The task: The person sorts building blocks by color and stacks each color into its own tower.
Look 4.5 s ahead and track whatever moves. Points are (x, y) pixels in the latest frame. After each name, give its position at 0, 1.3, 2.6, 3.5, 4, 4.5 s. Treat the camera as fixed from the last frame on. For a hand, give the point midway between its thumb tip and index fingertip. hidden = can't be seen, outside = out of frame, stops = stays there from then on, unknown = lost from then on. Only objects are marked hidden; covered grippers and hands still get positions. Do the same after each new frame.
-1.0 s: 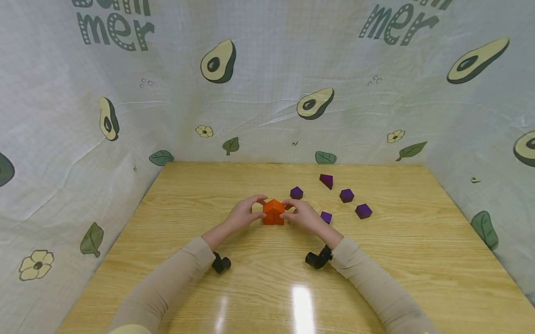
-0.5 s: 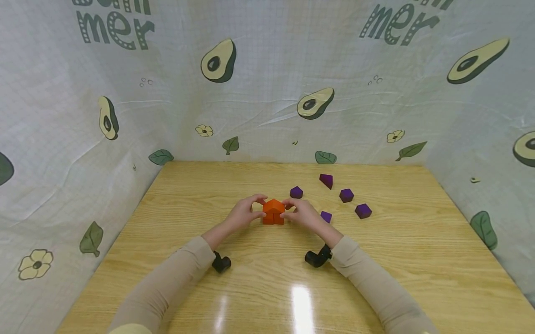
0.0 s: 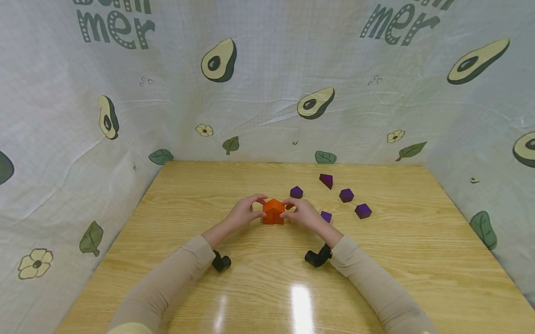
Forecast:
orange house-shaped block stack: (273, 212) (273, 211) (262, 213) stops
left hand: (268, 207) (266, 214) (256, 217) (255, 212) (254, 200) (304, 216)
right hand: (282, 212) (282, 214) (271, 215) (281, 208) (320, 202) (331, 216)

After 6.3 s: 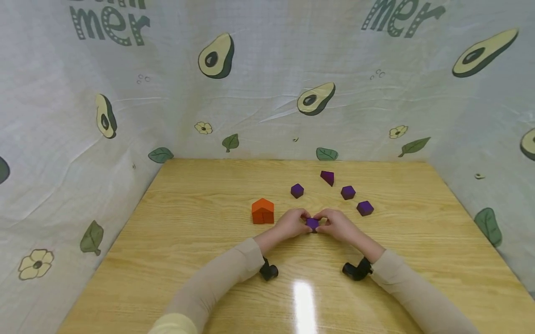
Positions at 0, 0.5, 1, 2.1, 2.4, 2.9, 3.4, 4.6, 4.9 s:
purple cube block: (313, 225) (308, 223) (306, 218) stops
purple cube block: (297, 190) (297, 190) (297, 190) (297, 190) (296, 192) (296, 192) (306, 193) (316, 218) (316, 218)
left hand: (314, 226) (310, 226) (308, 219) stops
right hand: (318, 226) (314, 224) (311, 218) (310, 191) (300, 189) (299, 192) (308, 192) (318, 219) (317, 219)

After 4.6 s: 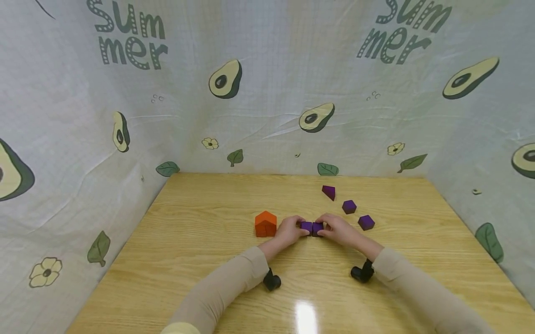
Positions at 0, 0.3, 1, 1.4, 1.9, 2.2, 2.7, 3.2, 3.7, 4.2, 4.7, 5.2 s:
right hand: (320, 231) (319, 230) (319, 230) (320, 230) (320, 230) (322, 231) (323, 233) (334, 219) (373, 218) (371, 222) stops

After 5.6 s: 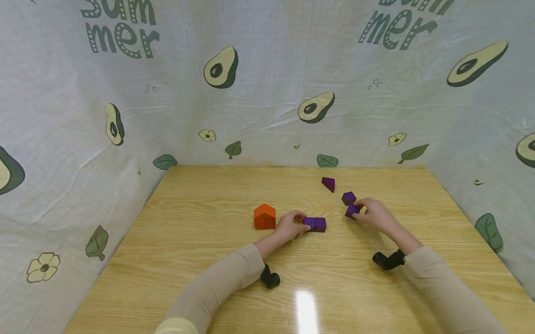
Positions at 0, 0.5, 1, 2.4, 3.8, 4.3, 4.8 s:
purple cube block: (353, 212) (331, 213) (314, 217) stops
right hand: (358, 213) (334, 214) (318, 218) (318, 225) stops

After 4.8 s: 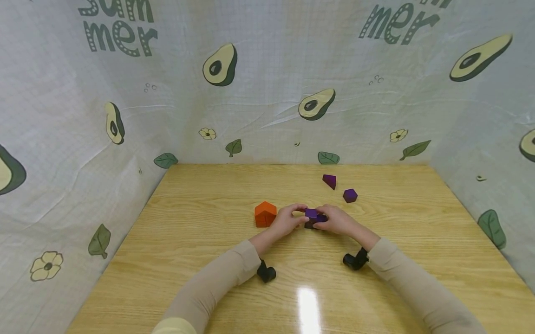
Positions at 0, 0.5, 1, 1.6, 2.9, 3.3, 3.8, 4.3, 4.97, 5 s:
purple cube block: (350, 196) (350, 196) (350, 196) (350, 196) (350, 195) (349, 195) (349, 194) (347, 198) (334, 209) (333, 209)

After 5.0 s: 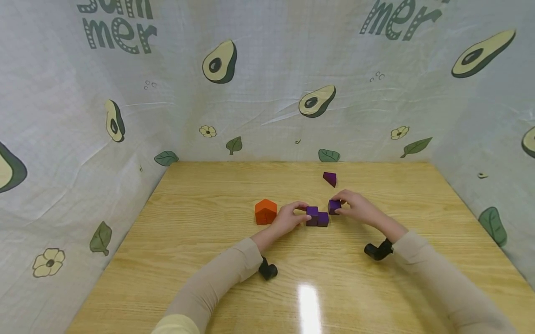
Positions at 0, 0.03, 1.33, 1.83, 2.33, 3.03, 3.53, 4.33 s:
purple cube block: (334, 207) (333, 207) (325, 213) stops
right hand: (338, 207) (338, 208) (326, 215) (327, 215) (327, 213) (330, 220) stops

